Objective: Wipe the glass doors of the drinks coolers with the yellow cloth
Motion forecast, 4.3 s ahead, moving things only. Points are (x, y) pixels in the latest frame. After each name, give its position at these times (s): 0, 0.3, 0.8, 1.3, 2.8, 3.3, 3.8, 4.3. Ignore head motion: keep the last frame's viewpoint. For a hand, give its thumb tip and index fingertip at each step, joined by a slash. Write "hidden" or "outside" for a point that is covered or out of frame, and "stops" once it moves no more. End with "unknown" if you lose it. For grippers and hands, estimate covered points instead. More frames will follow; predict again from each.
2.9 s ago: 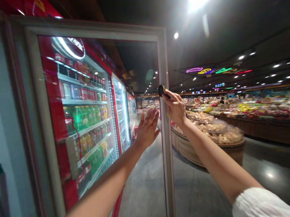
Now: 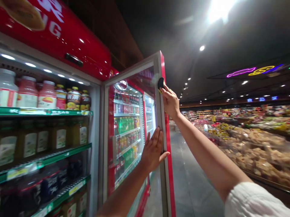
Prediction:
yellow and black cloth: (161, 85) (161, 96) (159, 78) (164, 114) (167, 151) (170, 182) outside (151, 200)
red-framed glass cooler door: (134, 154) (138, 157) (147, 157) (155, 155) (143, 162) (141, 166) (136, 179) (130, 198)
left hand: (169, 152)/(162, 132) (169, 151)/(163, 131) (167, 149)/(164, 131) (167, 148)/(164, 130) (162, 188)/(165, 161) (155, 207)/(164, 176) outside/(154, 192) outside/(144, 182)
right hand: (164, 95)/(157, 89) (163, 107)/(155, 101) (161, 85)/(158, 76) (167, 125)/(160, 119) (169, 162)/(163, 150) (173, 193)/(170, 175) outside outside/(151, 201)

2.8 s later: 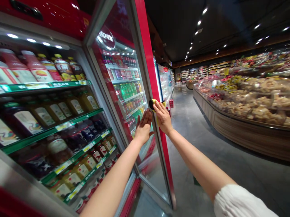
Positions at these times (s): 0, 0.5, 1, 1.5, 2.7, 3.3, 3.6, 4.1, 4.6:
yellow and black cloth: (155, 105) (158, 125) (158, 145) (144, 135) (78, 194) (47, 195) (26, 171) outside outside
red-framed glass cooler door: (134, 115) (134, 114) (133, 117) (128, 120) (86, 151) (76, 150) (73, 141) stops
left hand: (153, 129)/(154, 113) (149, 138)/(154, 122) (145, 144)/(147, 131) (136, 141)/(133, 125) (56, 172)/(16, 167) (22, 182)/(12, 165) (6, 185)/outside (0, 188)/(5, 170) (9, 186)/(4, 170)
right hand: (157, 113)/(151, 105) (161, 131)/(158, 121) (158, 154)/(157, 144) (147, 145)/(142, 135) (72, 184)/(60, 172) (45, 187)/(21, 184) (30, 167)/(24, 157) outside outside

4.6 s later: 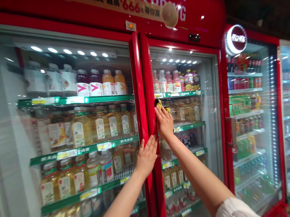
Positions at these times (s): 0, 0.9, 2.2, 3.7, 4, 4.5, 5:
yellow and black cloth: (160, 105) (160, 106) (154, 119) (130, 140) (126, 98) (125, 76) (122, 69)
left hand: (156, 153)/(157, 140) (158, 155)/(157, 139) (153, 169)/(153, 154) (123, 156)/(120, 137) (109, 139)/(114, 125) (112, 114)/(111, 100) (113, 103)/(113, 91)
right hand: (158, 117)/(153, 107) (160, 118)/(155, 111) (156, 127)/(150, 121) (128, 130)/(137, 121) (125, 89)/(127, 86) (119, 89)/(119, 78) (124, 85)/(118, 77)

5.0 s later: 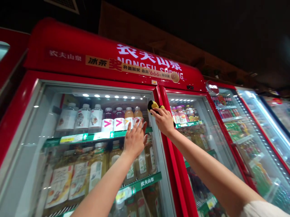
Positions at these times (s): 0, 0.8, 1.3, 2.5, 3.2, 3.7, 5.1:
yellow and black cloth: (155, 107) (156, 106) (144, 106) (149, 93) (138, 105) (127, 106) (108, 100)
left hand: (147, 134)/(146, 123) (149, 137)/(149, 124) (136, 136)/(134, 121) (137, 137)/(133, 123) (120, 137)/(118, 122) (95, 135)/(96, 120) (86, 139)/(88, 122)
right hand: (156, 118)/(150, 112) (154, 116)/(150, 110) (140, 115)/(138, 107) (145, 100)/(144, 94) (136, 112)/(132, 108) (126, 114)/(121, 109) (104, 109)/(102, 102)

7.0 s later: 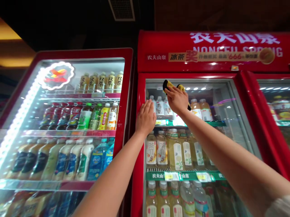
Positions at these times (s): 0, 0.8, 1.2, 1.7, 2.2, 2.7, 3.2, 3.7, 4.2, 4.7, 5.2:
yellow and black cloth: (172, 88) (151, 93) (147, 88) (145, 88) (161, 101) (170, 104) (190, 107) (215, 110) (227, 113) (232, 110) (240, 106)
left hand: (154, 112)/(153, 101) (147, 115)/(147, 104) (148, 117)/(147, 106) (144, 122)/(145, 111) (141, 125)/(143, 111) (141, 125)/(145, 110) (166, 121)/(169, 110) (182, 122)/(184, 111) (183, 123)/(185, 109) (183, 122)/(185, 108) (219, 132)/(221, 118)
right hand: (167, 94)/(163, 90) (150, 100)/(145, 98) (145, 96)/(139, 93) (140, 96)/(135, 96) (156, 109)/(151, 103) (164, 113)/(159, 104) (183, 118)/(179, 107) (209, 120)/(206, 110) (223, 123)/(216, 113) (224, 119)/(221, 109) (235, 117)/(231, 107)

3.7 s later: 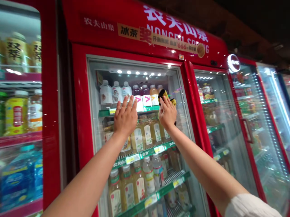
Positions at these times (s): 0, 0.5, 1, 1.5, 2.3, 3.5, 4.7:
yellow and black cloth: (165, 98) (174, 100) (177, 97) (182, 94) (184, 88) (183, 101) (153, 118)
left hand: (137, 112)/(138, 100) (138, 113)/(139, 98) (138, 112)/(138, 97) (167, 116)/(169, 105) (167, 118)/(170, 104) (163, 126)/(166, 112) (142, 142)/(140, 124)
right hand: (161, 108)/(159, 98) (171, 108)/(167, 101) (172, 105)/(170, 97) (179, 103)/(177, 95) (180, 96)/(179, 88) (177, 110)/(176, 102) (153, 130)/(147, 123)

